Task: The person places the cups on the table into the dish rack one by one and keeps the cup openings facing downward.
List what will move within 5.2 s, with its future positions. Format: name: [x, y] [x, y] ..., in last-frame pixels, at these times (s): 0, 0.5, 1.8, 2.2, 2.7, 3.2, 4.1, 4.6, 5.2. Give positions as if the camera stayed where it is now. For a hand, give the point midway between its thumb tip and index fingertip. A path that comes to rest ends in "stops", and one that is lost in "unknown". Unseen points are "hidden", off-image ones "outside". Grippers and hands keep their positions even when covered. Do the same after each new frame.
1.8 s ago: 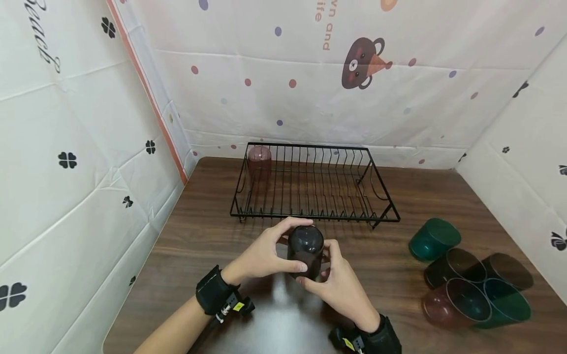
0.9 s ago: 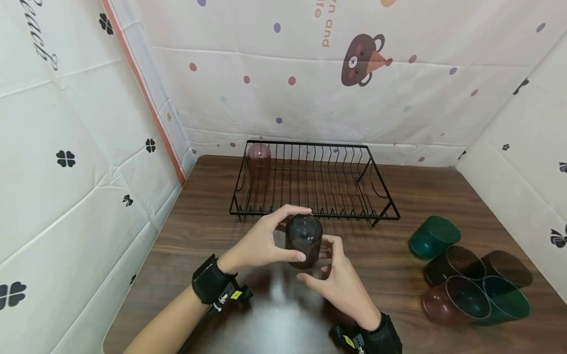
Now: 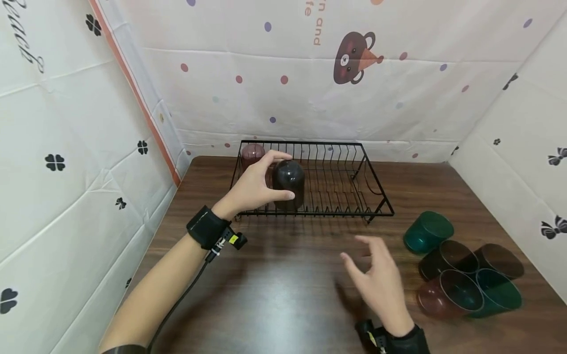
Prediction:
dark smoky plastic cup: [288, 184] [281, 172] [277, 163] [276, 162] [276, 161] [274, 161] stops
pink translucent plastic cup: [450, 296] [450, 296] [450, 296] [450, 296] [426, 295] [420, 291] [402, 275] [372, 266] [337, 256]
left hand: [293, 176] [287, 164] [282, 157] [280, 155] [282, 151] [282, 156] [298, 209] [313, 254] [322, 262]
right hand: [353, 249] [411, 247] [441, 293] [441, 295] [443, 297] [443, 295] [424, 285] [395, 278] [365, 270]

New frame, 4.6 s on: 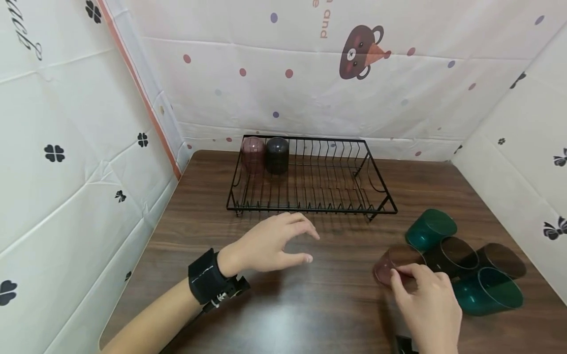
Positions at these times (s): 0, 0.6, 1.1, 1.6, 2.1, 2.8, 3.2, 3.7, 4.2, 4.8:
pink translucent plastic cup: [397, 266] [368, 259] [335, 256] [319, 254] [307, 253] [303, 251] [303, 250] [300, 252] [296, 249] [302, 253]
left hand: [317, 251] [326, 259] [321, 263] [322, 268] [315, 268] [309, 266] [299, 261] [287, 249] [295, 239] [312, 247]
right hand: [399, 277] [369, 268] [338, 266] [321, 265] [312, 258] [303, 246] [312, 245] [312, 256] [300, 262] [296, 261]

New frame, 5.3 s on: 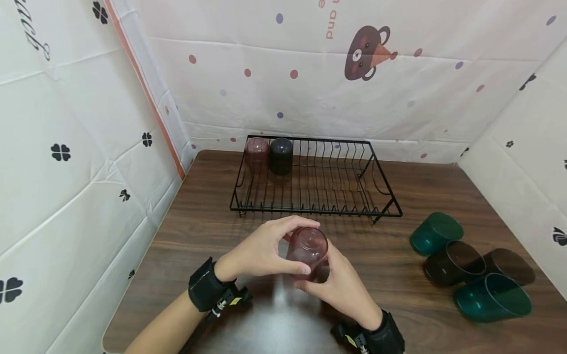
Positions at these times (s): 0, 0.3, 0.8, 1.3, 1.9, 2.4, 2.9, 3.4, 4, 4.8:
pink translucent plastic cup: [307, 254] [309, 254] [308, 255] [309, 254] [306, 248] [299, 244] [287, 224] [274, 204] [265, 192] [255, 182]
left hand: [317, 249] [317, 249] [318, 252] [317, 251] [314, 246] [307, 241] [292, 220] [278, 200] [269, 187] [257, 173]
right hand: [302, 263] [303, 263] [302, 262] [303, 261] [332, 260] [422, 259] [453, 262] [455, 264] stops

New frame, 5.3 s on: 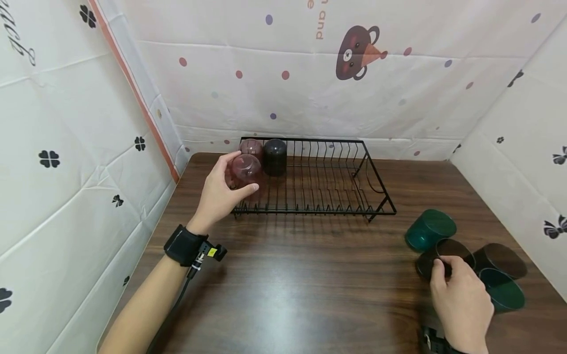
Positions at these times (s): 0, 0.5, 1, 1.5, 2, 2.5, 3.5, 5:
dark smoky plastic cup: [446, 257] [445, 256] [446, 257] [444, 257] [439, 257] [422, 257] [374, 252] [306, 248]
left hand: [249, 169] [255, 170] [255, 178] [256, 175] [258, 180] [264, 204] [280, 239] [301, 258]
right hand: [449, 264] [449, 264] [448, 264] [448, 264] [442, 265] [422, 264] [375, 258] [305, 264]

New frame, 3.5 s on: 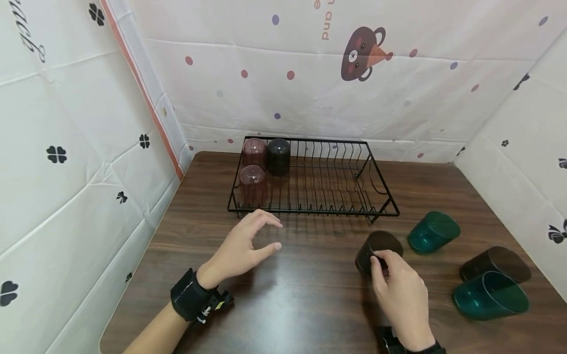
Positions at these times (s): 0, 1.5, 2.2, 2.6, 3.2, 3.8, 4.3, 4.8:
dark smoky plastic cup: [378, 253] [313, 250] [298, 251] [293, 249] [293, 252] [296, 248] stops
left hand: [283, 239] [304, 257] [305, 259] [302, 257] [301, 261] [298, 257] [290, 248] [283, 243]
right hand: [377, 259] [308, 264] [291, 271] [296, 249] [290, 248] [298, 243] [308, 240] [309, 246]

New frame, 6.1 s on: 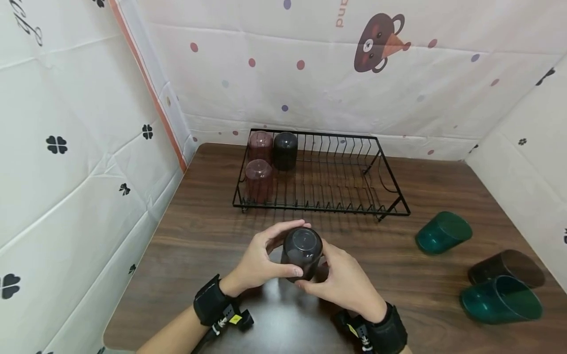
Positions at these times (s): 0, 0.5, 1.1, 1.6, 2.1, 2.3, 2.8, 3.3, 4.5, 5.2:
dark smoky plastic cup: [301, 255] [302, 255] [302, 248] [299, 230] [296, 205] [295, 196] [295, 181] [293, 176] [291, 183] [290, 184]
left hand: [305, 247] [305, 250] [306, 241] [304, 223] [298, 197] [296, 186] [300, 171] [299, 165] [296, 175] [300, 179]
right hand: [300, 265] [301, 266] [307, 267] [316, 261] [380, 248] [412, 244] [453, 238] stops

